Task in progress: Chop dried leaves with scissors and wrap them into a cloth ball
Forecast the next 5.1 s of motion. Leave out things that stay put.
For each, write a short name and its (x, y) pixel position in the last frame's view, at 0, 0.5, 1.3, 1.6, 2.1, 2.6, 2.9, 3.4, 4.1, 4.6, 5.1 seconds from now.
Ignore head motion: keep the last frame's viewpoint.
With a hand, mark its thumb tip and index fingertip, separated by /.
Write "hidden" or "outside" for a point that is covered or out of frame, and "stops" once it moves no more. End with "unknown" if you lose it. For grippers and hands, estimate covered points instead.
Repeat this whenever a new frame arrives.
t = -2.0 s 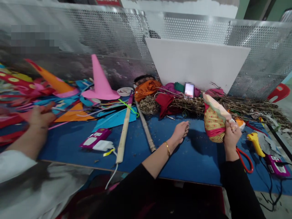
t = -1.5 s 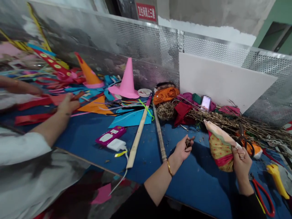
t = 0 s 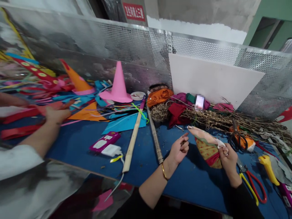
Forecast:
yellow and pink patterned cloth pouch: (209, 149) (208, 148) (205, 151) (206, 152) (210, 151) (210, 151) (211, 151) (206, 148) (206, 151) (204, 154) (204, 156)
left hand: (187, 137)/(187, 135) (180, 136)/(179, 146) (188, 155)/(189, 154) (197, 145)/(198, 143) (206, 137)/(209, 130) (208, 129)/(213, 127) (213, 127)/(219, 123) (194, 134)/(192, 129) (187, 136)/(184, 130) (180, 137)/(183, 132) (187, 140)/(192, 140)
right hand: (220, 147)/(220, 150) (219, 147)/(220, 150) (217, 149)/(217, 151) (217, 149)/(217, 150) (218, 147)/(218, 151) (219, 147)/(220, 152) (218, 147)/(220, 152) (218, 147)/(219, 151) (218, 149)/(218, 152) (215, 152)/(212, 154) (214, 152)/(212, 154)

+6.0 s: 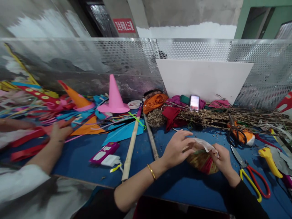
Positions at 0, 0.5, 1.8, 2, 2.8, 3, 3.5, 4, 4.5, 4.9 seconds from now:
yellow and pink patterned cloth pouch: (202, 156) (202, 158) (202, 164) (196, 158) (191, 156) (191, 156) (192, 156) (193, 160) (197, 163) (196, 161)
left hand: (193, 150)/(194, 145) (196, 148)/(195, 149) (199, 153)/(200, 146) (182, 152)/(182, 145) (171, 150)/(178, 145) (175, 145)/(179, 144) (182, 159)/(182, 144) (186, 146)/(185, 147) (194, 147)/(194, 152) (194, 154)/(194, 145)
right hand: (210, 150)/(211, 154) (209, 151)/(209, 154) (206, 150)/(200, 148) (203, 148)/(198, 146) (201, 151)/(196, 146) (200, 151)/(196, 146) (200, 152)/(195, 147) (200, 151)/(196, 148) (196, 153)/(195, 141) (198, 150)/(200, 152)

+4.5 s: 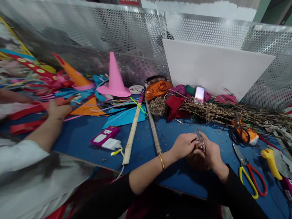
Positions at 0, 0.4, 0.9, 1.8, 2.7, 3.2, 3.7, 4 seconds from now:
yellow and pink patterned cloth pouch: (198, 157) (197, 155) (196, 154) (197, 151) (203, 144) (203, 141) (204, 141) (199, 142)
left hand: (196, 141)/(197, 146) (196, 147)/(197, 138) (191, 142)/(193, 144) (197, 148)/(197, 133) (210, 153)/(206, 131) (204, 141)/(199, 123) (207, 146)/(199, 130) (202, 141)/(201, 125)
right hand: (197, 146)/(198, 135) (200, 144)/(201, 146) (200, 144)/(199, 142) (202, 139)/(202, 142) (208, 126)/(209, 133) unknown

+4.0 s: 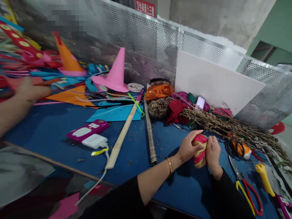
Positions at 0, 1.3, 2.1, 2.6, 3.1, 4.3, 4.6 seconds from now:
yellow and pink patterned cloth pouch: (200, 150) (195, 167) (200, 155) (197, 159) (197, 152) (200, 149) (201, 148)
left hand: (206, 147)/(204, 133) (201, 157)/(202, 154) (206, 153)/(209, 148) (206, 161)/(206, 155) (202, 144)/(205, 141) (206, 152)/(205, 137) (205, 147)/(202, 135)
right hand: (209, 138)/(208, 143) (193, 142)/(191, 147) (203, 153)/(205, 136) (202, 146)/(197, 147) (193, 156)/(206, 128) (196, 146)/(193, 140) (204, 142)/(202, 140)

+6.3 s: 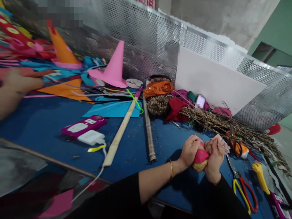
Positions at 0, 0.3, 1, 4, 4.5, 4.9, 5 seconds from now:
yellow and pink patterned cloth pouch: (202, 156) (199, 154) (207, 159) (197, 157) (202, 159) (207, 151) (206, 153)
left hand: (199, 141)/(202, 145) (200, 138)/(200, 145) (213, 174)/(211, 157) (199, 137)/(202, 144) (201, 144)/(205, 148) (214, 166)/(208, 144) (213, 161)/(207, 146)

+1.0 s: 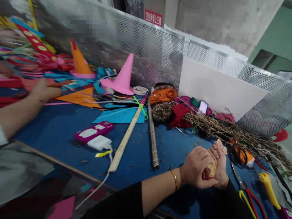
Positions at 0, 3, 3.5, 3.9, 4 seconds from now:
yellow and pink patterned cloth pouch: (211, 166) (201, 163) (206, 166) (210, 158) (210, 159)
left hand: (218, 182)/(216, 164) (202, 143)/(206, 149) (204, 150)/(209, 154) (219, 173)/(212, 150) (217, 168)/(211, 152)

